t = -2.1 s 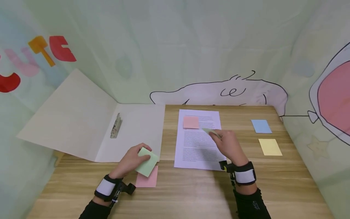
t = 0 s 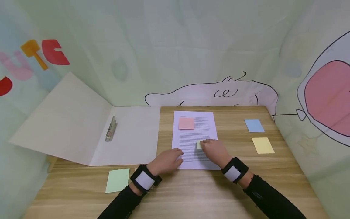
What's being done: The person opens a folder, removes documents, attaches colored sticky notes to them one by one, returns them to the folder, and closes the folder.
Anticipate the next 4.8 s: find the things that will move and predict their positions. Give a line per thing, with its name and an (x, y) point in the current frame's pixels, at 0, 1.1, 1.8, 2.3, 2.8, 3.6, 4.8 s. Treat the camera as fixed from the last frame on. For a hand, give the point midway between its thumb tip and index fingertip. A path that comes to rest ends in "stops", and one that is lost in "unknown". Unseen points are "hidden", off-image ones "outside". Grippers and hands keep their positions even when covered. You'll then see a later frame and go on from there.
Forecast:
stapled printed document: (195, 139) (195, 139) (195, 139) (195, 139) (195, 139) (195, 139) (198, 148)
left hand: (175, 156) (190, 159) (191, 160) (191, 160) (190, 161) (190, 157) (171, 138)
right hand: (196, 144) (193, 154) (193, 148) (202, 148) (206, 158) (208, 157) (205, 154)

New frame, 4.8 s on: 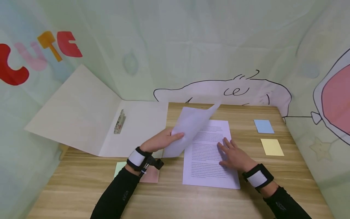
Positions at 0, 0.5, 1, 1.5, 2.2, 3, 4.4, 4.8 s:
stapled printed document: (205, 146) (207, 151) (210, 155) (210, 156) (210, 155) (211, 157) (211, 160) (211, 160)
yellow sticky note pad: (272, 147) (272, 147) (272, 147) (272, 147) (272, 147) (268, 143) (251, 135) (212, 139)
left hand: (179, 134) (151, 109) (143, 108) (138, 109) (136, 112) (153, 122) (195, 151) (200, 139)
right hand: (212, 153) (213, 156) (213, 159) (213, 159) (214, 159) (257, 149) (247, 142) (210, 139)

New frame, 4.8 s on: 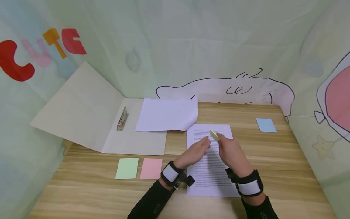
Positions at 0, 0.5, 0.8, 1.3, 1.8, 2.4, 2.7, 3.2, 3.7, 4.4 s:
yellow sticky note pad: (214, 136) (201, 136) (202, 136) (203, 138) (204, 139) (204, 140) (203, 142) (203, 144) (202, 143) (140, 152)
single yellow sticky note: hidden hidden hidden hidden (204, 135) (205, 134) (201, 133) (206, 134) (220, 126) (219, 129)
left hand: (202, 137) (193, 132) (193, 130) (194, 131) (197, 134) (195, 137) (198, 134) (200, 137) (196, 139) (135, 146)
right hand: (212, 137) (192, 144) (193, 143) (198, 140) (201, 139) (202, 141) (199, 136) (202, 133) (216, 130) (218, 132)

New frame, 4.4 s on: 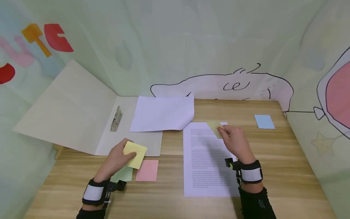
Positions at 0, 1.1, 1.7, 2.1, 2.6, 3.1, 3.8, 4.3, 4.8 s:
yellow sticky note pad: (135, 155) (102, 168) (108, 163) (97, 170) stops
single yellow sticky note: (215, 128) (212, 131) (205, 140) (198, 139) (196, 138) (199, 138) (201, 136) (200, 136) (197, 141)
left hand: (130, 148) (90, 161) (110, 158) (168, 158) (187, 146) (189, 152) stops
right hand: (215, 132) (211, 135) (201, 142) (194, 138) (191, 138) (191, 147) (184, 142) (185, 140) (195, 139)

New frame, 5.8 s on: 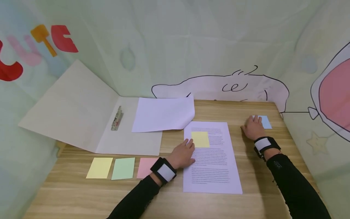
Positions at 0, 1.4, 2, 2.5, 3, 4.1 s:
blue sticky note pad: (263, 122) (254, 124) (230, 126) (201, 132) (193, 137) (196, 137)
left hand: (188, 152) (188, 146) (191, 145) (191, 136) (187, 131) (186, 129)
right hand: (239, 121) (247, 128) (225, 127) (197, 135) (185, 139) (190, 144)

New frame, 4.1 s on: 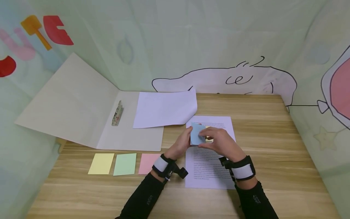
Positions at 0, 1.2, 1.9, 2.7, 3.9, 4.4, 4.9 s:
blue sticky note pad: (198, 134) (199, 138) (200, 142) (199, 142) (110, 156) (91, 159) (74, 163)
single blue sticky note: hidden (199, 131) (200, 134) (208, 129) (226, 123) (228, 124) (228, 126)
left hand: (188, 125) (194, 131) (197, 133) (195, 133) (104, 148) unknown
right hand: (192, 141) (197, 139) (197, 134) (202, 128) (223, 127) (223, 126) (225, 130)

